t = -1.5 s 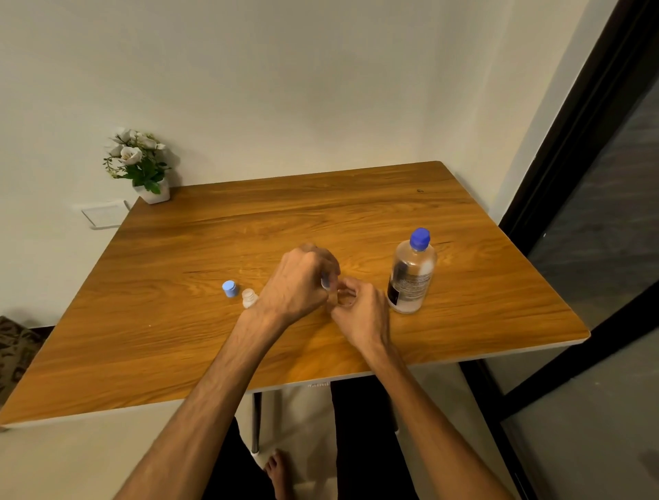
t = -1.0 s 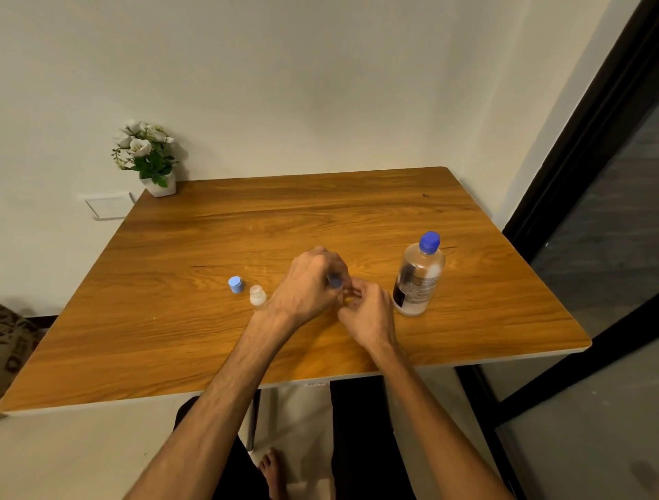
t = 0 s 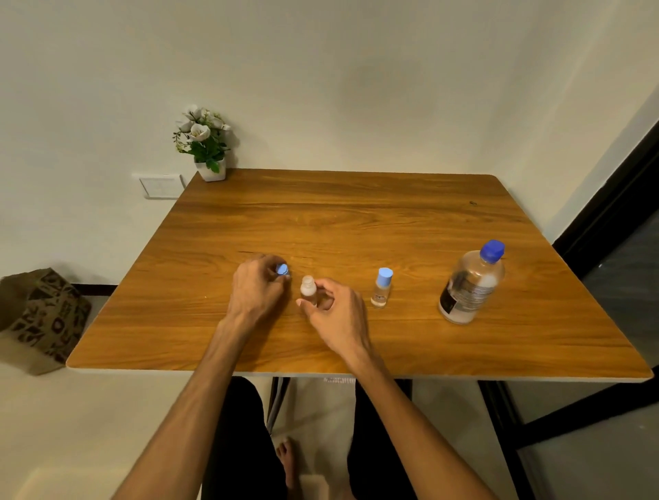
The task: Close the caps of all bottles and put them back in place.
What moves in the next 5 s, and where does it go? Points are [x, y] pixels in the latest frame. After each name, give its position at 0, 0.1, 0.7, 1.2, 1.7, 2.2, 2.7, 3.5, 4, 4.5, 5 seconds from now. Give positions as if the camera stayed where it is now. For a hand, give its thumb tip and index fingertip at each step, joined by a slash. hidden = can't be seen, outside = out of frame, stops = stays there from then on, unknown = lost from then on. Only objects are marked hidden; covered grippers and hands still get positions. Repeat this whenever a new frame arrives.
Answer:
large clear bottle with dark blue cap: [471, 285] [471, 285] [471, 285] [471, 285] [471, 285] [471, 285] [432, 229] [252, 152] stops
small clear bottle: [381, 294] [381, 294] [381, 294] [381, 294] [381, 294] [381, 294] [381, 294] [381, 294] [381, 294] [381, 294] [338, 251]
small clear bottle: [310, 293] [311, 294] [314, 300] [313, 298] [312, 299] [311, 301] [311, 301] [311, 301] [311, 301] [311, 301] [305, 250]
small light blue cap: [282, 270] [287, 265] [310, 282] [309, 281] [311, 283] [311, 283] [311, 283] [311, 283] [311, 283] [311, 283] [304, 234]
small light blue cap: [384, 276] [384, 276] [384, 276] [384, 276] [384, 276] [384, 276] [384, 276] [384, 276] [384, 276] [384, 276] [338, 236]
left hand: [287, 272]/[283, 263] [292, 269]/[287, 262] [318, 286]/[323, 275] [316, 291]/[321, 284] [342, 285]/[340, 269] [399, 295]/[374, 255] [425, 235]/[407, 210] [256, 150]/[244, 146] [270, 162]/[261, 160] [335, 313]/[308, 278] [311, 253]/[302, 241]
right hand: [296, 303]/[307, 281] [298, 302]/[306, 286] [315, 296]/[311, 294] [313, 303]/[309, 290] [343, 305]/[356, 282] [459, 296]/[511, 276] [414, 239]/[442, 218] [252, 159]/[256, 151] [271, 161]/[287, 152] [376, 289]/[396, 259] [324, 253]/[336, 246]

